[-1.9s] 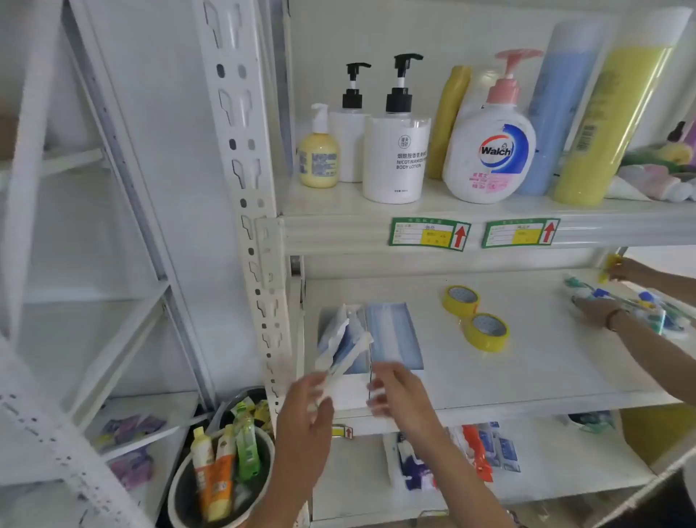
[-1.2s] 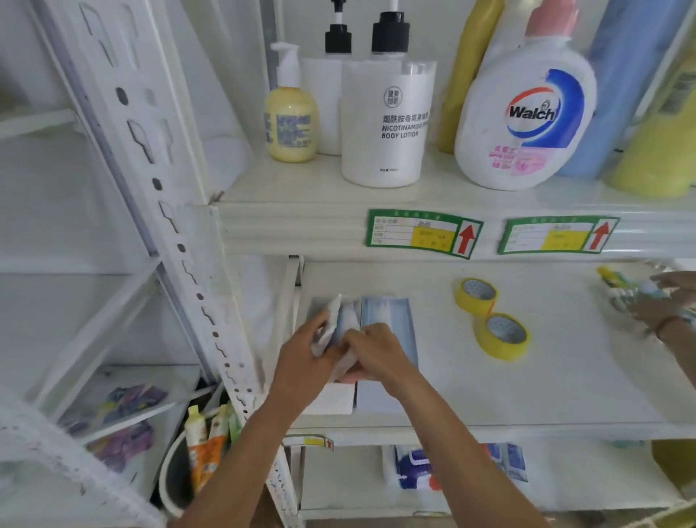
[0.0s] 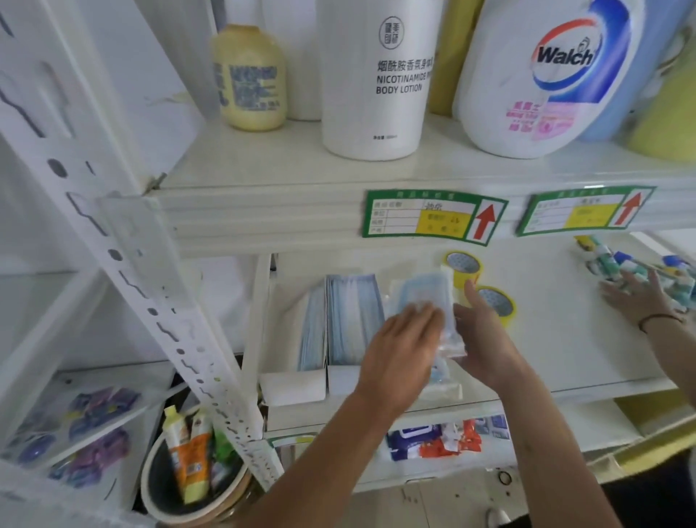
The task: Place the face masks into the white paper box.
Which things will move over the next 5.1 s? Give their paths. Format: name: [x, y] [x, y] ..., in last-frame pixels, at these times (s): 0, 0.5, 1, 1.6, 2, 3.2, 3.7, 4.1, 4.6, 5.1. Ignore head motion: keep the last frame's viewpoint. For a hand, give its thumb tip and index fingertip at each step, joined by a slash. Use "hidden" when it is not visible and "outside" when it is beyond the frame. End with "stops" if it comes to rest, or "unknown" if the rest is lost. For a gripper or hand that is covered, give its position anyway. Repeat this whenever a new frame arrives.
plastic pack of blue masks: [427, 310] [418, 343] [418, 335] stops
white wrapped face mask: hidden hidden hidden [281, 312] [289, 304] [292, 309] [279, 307] [335, 301] [339, 300] [349, 294]
left hand: [416, 348]/[433, 310] [330, 342]/[323, 327] [313, 347]/[312, 350] [312, 358]/[303, 343] [301, 353]/[293, 320] [296, 357]/[292, 309] [287, 344]/[285, 325] [322, 314]/[324, 280] [337, 319]/[334, 307] [366, 314]/[358, 309]
right hand: [458, 286]/[420, 307] [437, 344]/[439, 354] [370, 316]/[359, 308] [320, 355]/[322, 335] [318, 356]/[316, 337] [348, 352]/[343, 338] [353, 350]/[337, 329] [349, 350]/[356, 351] [356, 337]/[353, 334] [379, 346]/[366, 352]

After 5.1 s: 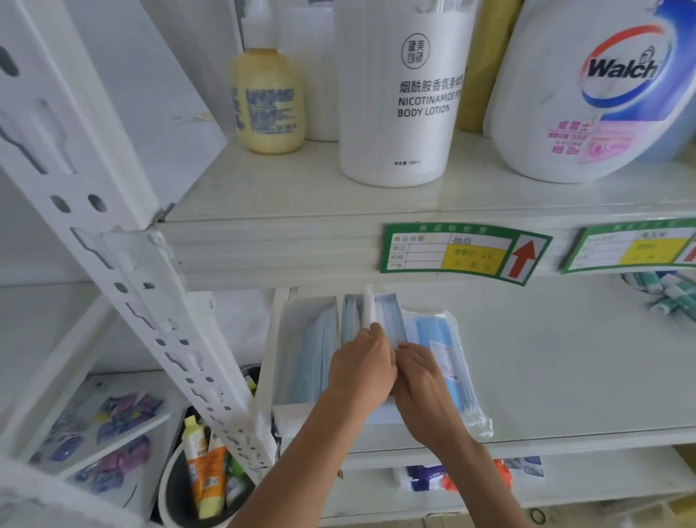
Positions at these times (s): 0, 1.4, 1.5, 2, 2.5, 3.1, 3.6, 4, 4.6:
left hand: [385, 339]/[377, 333] [353, 370]/[353, 370] [358, 371]/[354, 368] [367, 368]/[358, 357] [360, 365]/[352, 356] [362, 364]/[361, 347] [339, 365]/[346, 342] [358, 362]/[355, 347] [347, 366]/[352, 341]
right hand: [399, 374]/[385, 380] [367, 362]/[369, 352] [370, 363]/[372, 349] [376, 361]/[375, 346] [376, 362]/[370, 361] [361, 347]/[362, 363] [379, 364]/[370, 359] [382, 359]/[368, 359] [375, 353]/[377, 368]

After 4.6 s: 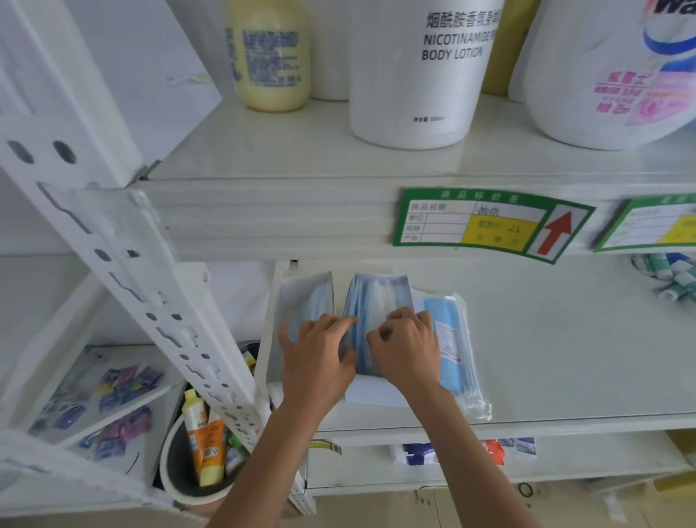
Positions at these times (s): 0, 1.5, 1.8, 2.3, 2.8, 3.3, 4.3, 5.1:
stack of blue face masks: [355, 308] [337, 299] [293, 308] [315, 305] [319, 312] [316, 307] [309, 307] [308, 308]
left hand: [348, 345]/[354, 320] [359, 354]/[332, 296] [296, 334]/[275, 300] [309, 333]/[295, 291] [318, 346]/[306, 299] [321, 356]/[323, 310] [312, 357]/[315, 321] [308, 363]/[313, 326]
right hand: [377, 333]/[378, 347] [339, 302]/[350, 318] [311, 317]/[315, 351] [326, 360]/[317, 353] [330, 363]/[320, 330] [331, 362]/[332, 319] [353, 354]/[350, 330] [331, 349]/[340, 351]

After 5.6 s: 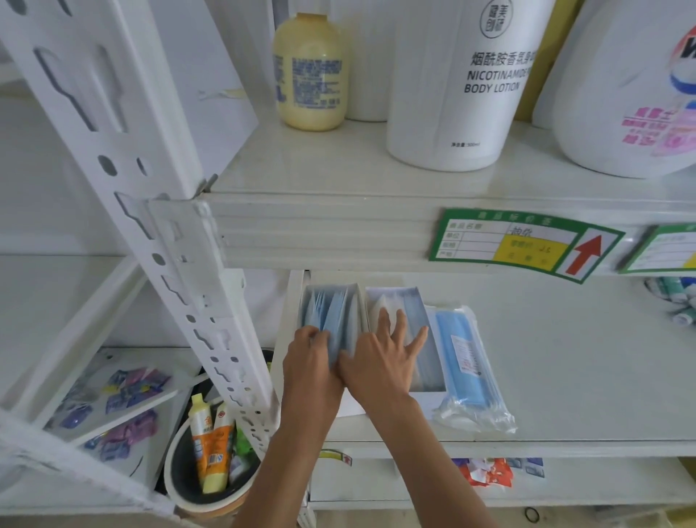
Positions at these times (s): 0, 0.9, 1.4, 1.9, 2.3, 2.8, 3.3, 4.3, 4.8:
stack of blue face masks: [329, 318] [326, 318] [329, 318] [324, 321] [320, 320] [321, 316] [340, 332] stops
bunch of white wrapped masks: [352, 322] [352, 322] [357, 321] [354, 324] [351, 326] [351, 325] [360, 317] [387, 323] [401, 309]
left hand: [337, 361]/[328, 339] [325, 366]/[320, 334] [322, 361]/[325, 332] [347, 362]/[330, 343] [340, 356]/[333, 352] [334, 355]/[333, 335] [361, 383]/[365, 335] [357, 366]/[365, 330] [394, 333]/[396, 315]
right hand: [345, 350]/[358, 363] [336, 341]/[353, 361] [347, 355]/[356, 359] [357, 356]/[361, 357] [349, 358]/[363, 350] [349, 360]/[361, 362] [368, 334]/[378, 350] [396, 355]/[402, 370] [399, 354]/[405, 359]

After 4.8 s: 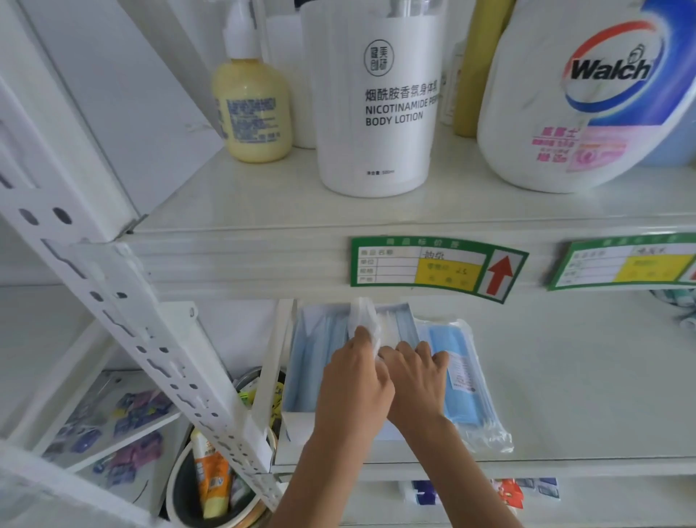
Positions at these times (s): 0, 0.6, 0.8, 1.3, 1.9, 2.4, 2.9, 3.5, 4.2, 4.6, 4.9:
bunch of white wrapped masks: [365, 329] [354, 335] [358, 334] [358, 338] [357, 333] [356, 334] [359, 347] [346, 343] [334, 337] stops
small stack of blue face masks: hidden hidden hidden [385, 337] [385, 337] [385, 337] [385, 337] [385, 337] [385, 337] [379, 348] [377, 351]
left hand: [369, 352]/[372, 334] [367, 369]/[370, 341] [365, 358]/[366, 356] [378, 357]/[361, 319] [378, 369]/[371, 350] [392, 379]/[395, 337] [375, 389]/[384, 355] [389, 385]/[401, 352] [379, 387]/[390, 372] [386, 386]/[380, 364] [376, 383]/[376, 386]
right hand: [380, 372]/[386, 378] [381, 350]/[389, 378] [383, 355]/[384, 369] [392, 376]/[387, 377] [392, 373]/[386, 384] [394, 383]/[386, 369] [411, 399]/[398, 380] [407, 392]/[391, 383] [389, 380]/[399, 349] [411, 386]/[412, 360] [425, 392]/[416, 371]

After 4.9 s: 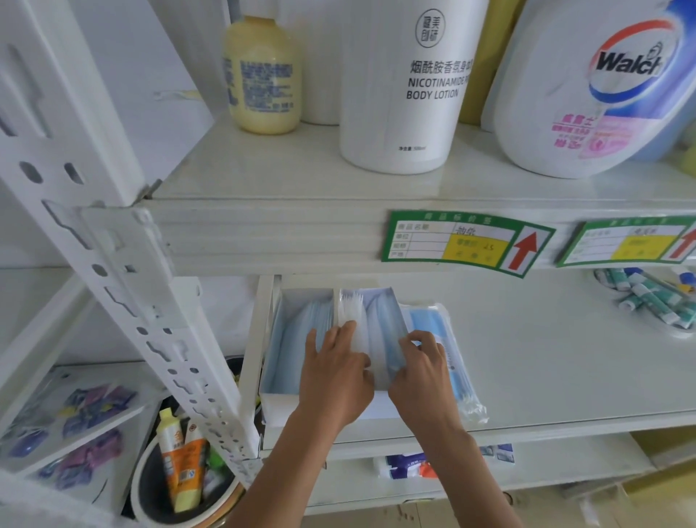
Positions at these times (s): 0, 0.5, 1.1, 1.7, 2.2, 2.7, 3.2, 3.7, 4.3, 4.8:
small stack of blue face masks: [384, 330] [384, 330] [387, 326] [381, 319] [392, 320] [382, 313] [341, 330] [298, 310] [297, 309] [292, 314]
left hand: [365, 364]/[364, 367] [390, 363]/[363, 364] [369, 363]/[368, 329] [374, 347]/[378, 356] [373, 330]/[393, 343] [363, 323]/[355, 327] [323, 322]/[321, 313] [289, 327]/[275, 301] [291, 342]/[272, 298] [301, 360]/[297, 299]
right hand: [412, 370]/[403, 351] [400, 378]/[403, 360] [394, 368]/[405, 340] [385, 365]/[379, 355] [376, 359]/[381, 316] [352, 359]/[371, 315] [353, 335]/[360, 307] [310, 372]/[296, 364] [304, 374]/[309, 367] [312, 380]/[325, 322]

